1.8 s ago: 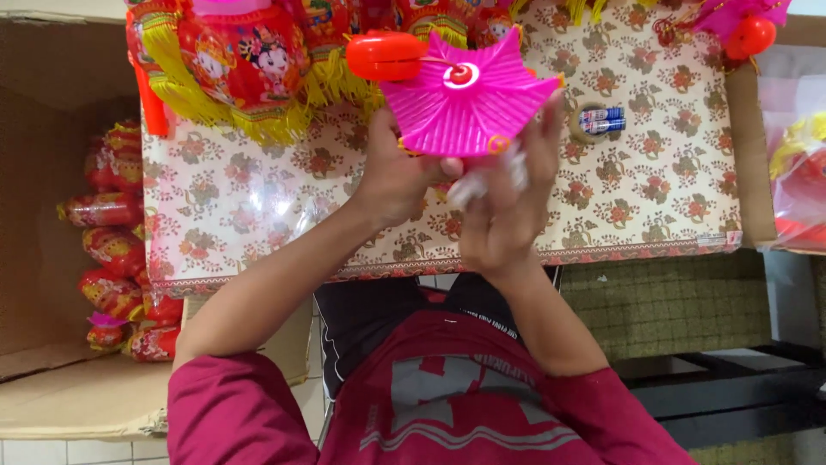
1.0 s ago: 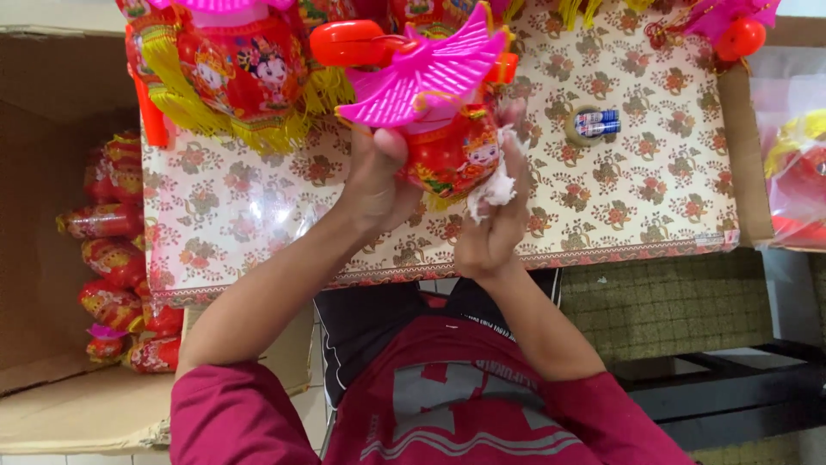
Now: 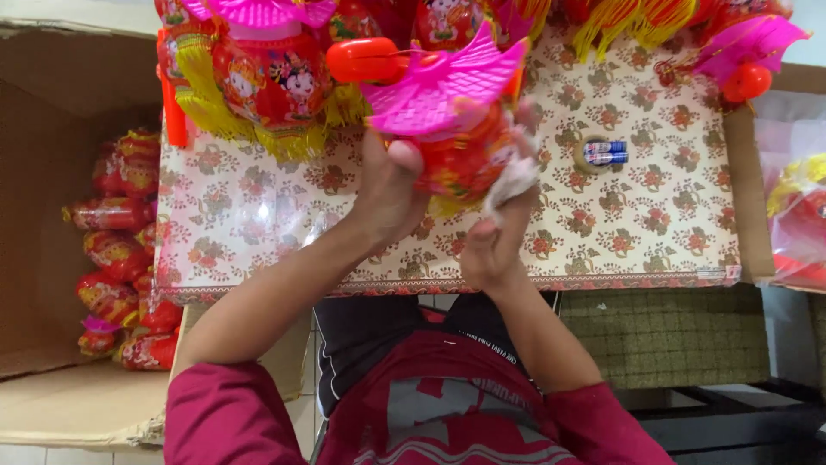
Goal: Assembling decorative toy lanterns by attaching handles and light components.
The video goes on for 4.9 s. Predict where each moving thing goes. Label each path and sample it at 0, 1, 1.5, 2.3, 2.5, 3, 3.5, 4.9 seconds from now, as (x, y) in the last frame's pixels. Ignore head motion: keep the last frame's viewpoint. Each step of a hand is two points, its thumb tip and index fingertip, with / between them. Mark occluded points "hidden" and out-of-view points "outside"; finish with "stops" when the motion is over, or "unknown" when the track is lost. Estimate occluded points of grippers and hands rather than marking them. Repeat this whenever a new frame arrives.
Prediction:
large red lantern with pink roof and orange handle: (452, 129) (478, 104) (528, 147) (497, 123) (495, 122) (542, 167) (527, 143) (541, 164)
white wiping cloth: (511, 185) (493, 175) (592, 153) (518, 184) (509, 200) (505, 208) (502, 216) (622, 145)
left hand: (401, 150)/(440, 87) (467, 155)/(448, 90) (477, 164)/(479, 103) (502, 179)/(481, 136) (500, 185)/(478, 140) (512, 215)/(514, 154) (495, 185)/(485, 123) (513, 217)/(512, 121)
right hand: (491, 228)/(516, 132) (464, 220)/(524, 135) (570, 191)/(579, 127) (492, 229)/(557, 132) (473, 248)/(539, 161) (595, 219)/(601, 159) (468, 254)/(550, 190) (613, 179)/(613, 142)

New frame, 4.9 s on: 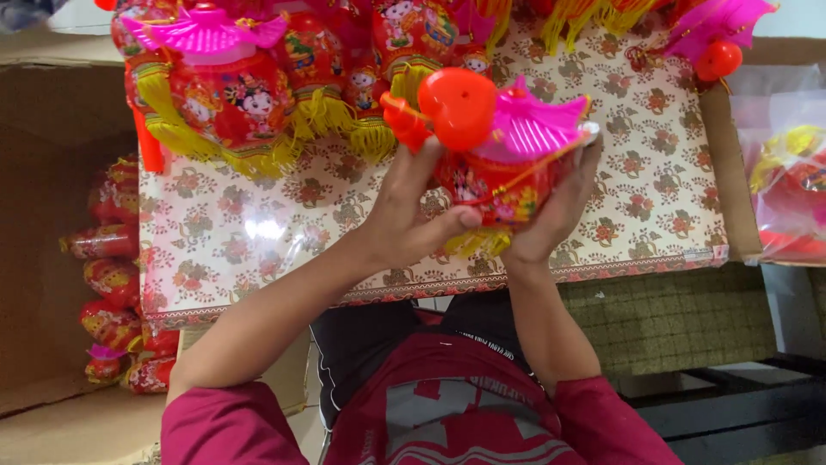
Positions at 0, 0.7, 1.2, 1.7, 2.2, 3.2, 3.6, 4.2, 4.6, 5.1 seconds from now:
large red lantern with pink roof and orange handle: (506, 158) (455, 119) (482, 136) (483, 126) (484, 126) (496, 148) (488, 124) (479, 111) (517, 154) (513, 152)
white wiping cloth: (587, 132) (476, 172) (500, 192) (523, 175) (522, 170) (563, 161) (513, 170) (491, 179) (555, 198) (563, 199)
left hand: (480, 213)/(470, 117) (438, 160)/(421, 103) (455, 193)/(445, 125) (465, 179)/(442, 121) (455, 178)/(451, 116) (473, 198)/(474, 144) (468, 176)/(473, 144) (463, 168)/(461, 112) (463, 199)/(474, 161) (442, 167)/(476, 133)
right hand: (579, 167)/(579, 130) (469, 189)/(469, 149) (493, 196)/(480, 170) (528, 177)/(525, 142) (492, 192)/(527, 151) (555, 173)/(561, 131) (514, 179)/(539, 131) (480, 198)/(497, 161) (539, 203)/(574, 180) (572, 199)/(571, 171)

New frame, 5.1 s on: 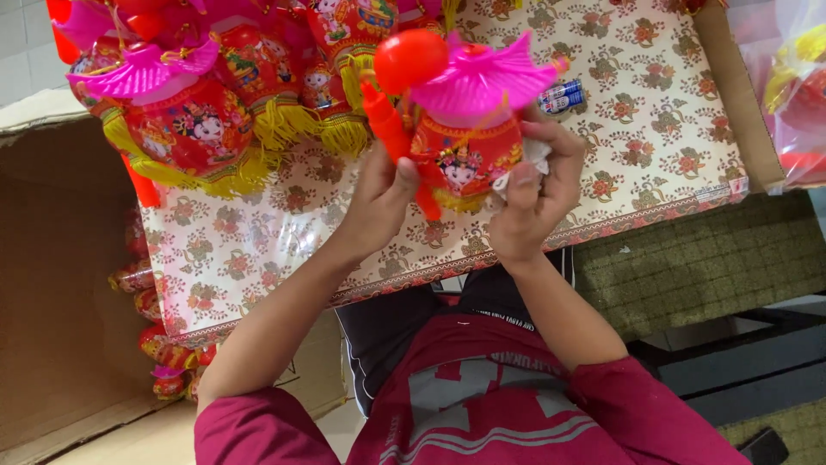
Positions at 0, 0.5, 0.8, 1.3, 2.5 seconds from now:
large red lantern with pink roof and orange handle: (467, 123) (443, 117) (444, 117) (441, 126) (391, 92)
white wiping cloth: (527, 163) (598, 115) (486, 147) (504, 133) (491, 115)
left hand: (396, 153)/(432, 110) (397, 151)/(419, 156) (427, 165)/(441, 125) (398, 152)/(398, 102) (358, 155)/(362, 117)
right hand: (534, 161)/(532, 131) (632, 105)/(624, 100) (434, 158)/(500, 96) (497, 158)/(516, 78) (502, 150)/(499, 126)

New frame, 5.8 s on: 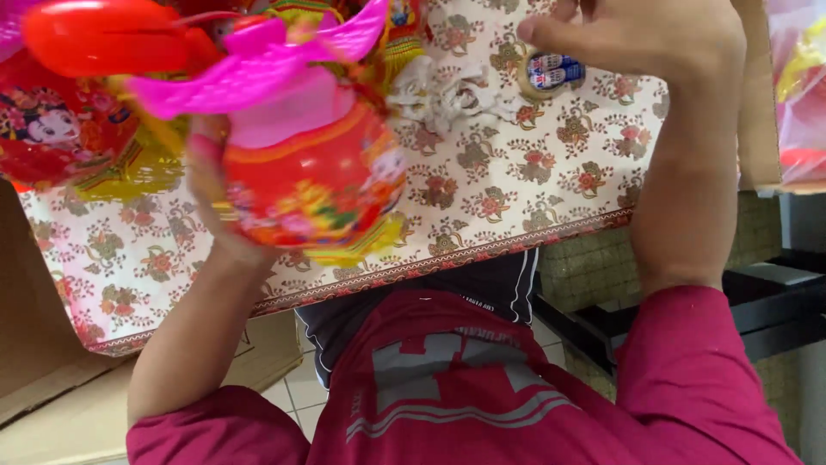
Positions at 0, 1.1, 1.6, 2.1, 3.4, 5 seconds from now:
large red lantern with pink roof and orange handle: (299, 149) (479, 103) (453, 86) (580, 143) outside (811, 111)
left hand: (193, 143)/(229, 56) (393, 122)/(386, 30) (378, 83)/(377, 19) (557, 70)/(579, 38) (723, 182)/(736, 112) outside

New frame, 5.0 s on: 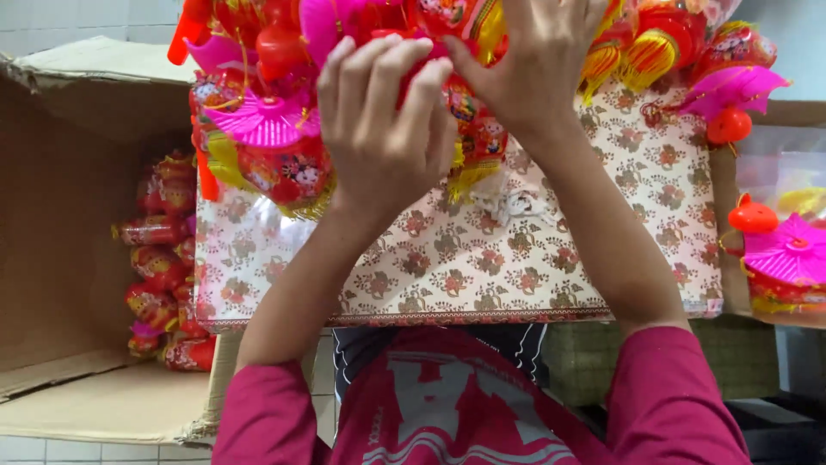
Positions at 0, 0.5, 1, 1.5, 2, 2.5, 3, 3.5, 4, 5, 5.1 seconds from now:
small red lantern with pink roof: hidden outside (591, 148) (581, 252) (506, 225) stops
orange handle tube: hidden (490, 47) (541, 60) (448, 213) (444, 207) (457, 198) (449, 206) (442, 208) (442, 206) (398, 192) (402, 190)
orange handle cap: hidden hidden (613, 26) (489, 208) (487, 204) (492, 199) (495, 206) (494, 209) (492, 211) (457, 194) (457, 186)
right hand: (432, 30)/outside outside unknown

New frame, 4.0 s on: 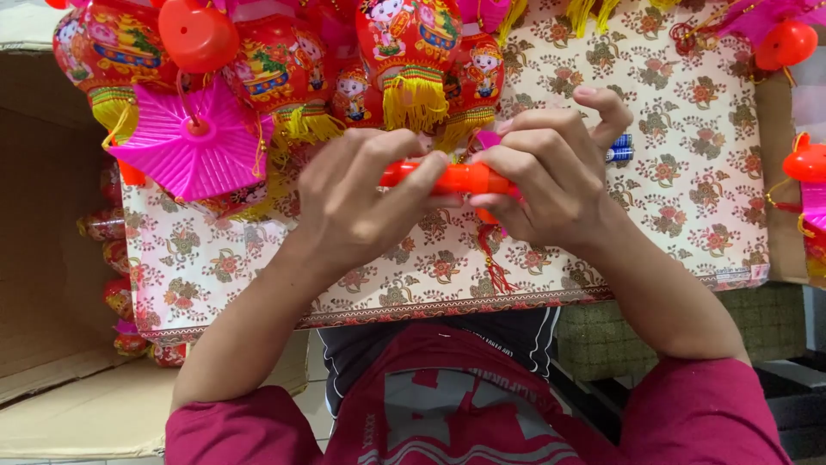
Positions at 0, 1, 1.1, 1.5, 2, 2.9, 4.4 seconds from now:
orange handle tube: (426, 177) (362, 161) (368, 158) (426, 211) (451, 220) (385, 202) (325, 150)
orange handle cap: (490, 180) (445, 160) (444, 149) (426, 260) (426, 260) (426, 260) (412, 266)
blue AA battery: (619, 141) (619, 141) (619, 141) (623, 143) (646, 175) hidden hidden
blue AA battery: (619, 154) (619, 154) (619, 154) (619, 154) (619, 153) (617, 151) (319, 175)
left hand: (467, 191)/(440, 156) (391, 184)/(413, 135) (397, 183)/(422, 132) (462, 237)/(478, 197) (493, 255)/(503, 218) (433, 222)/(418, 221) (309, 207)/(362, 169)
right hand: (480, 189)/(485, 161) (447, 179)/(456, 131) (460, 184)/(471, 119) (633, 142)/(642, 121) (661, 192)/(691, 188) (644, 138)/(647, 122) (404, 274)/(409, 256)

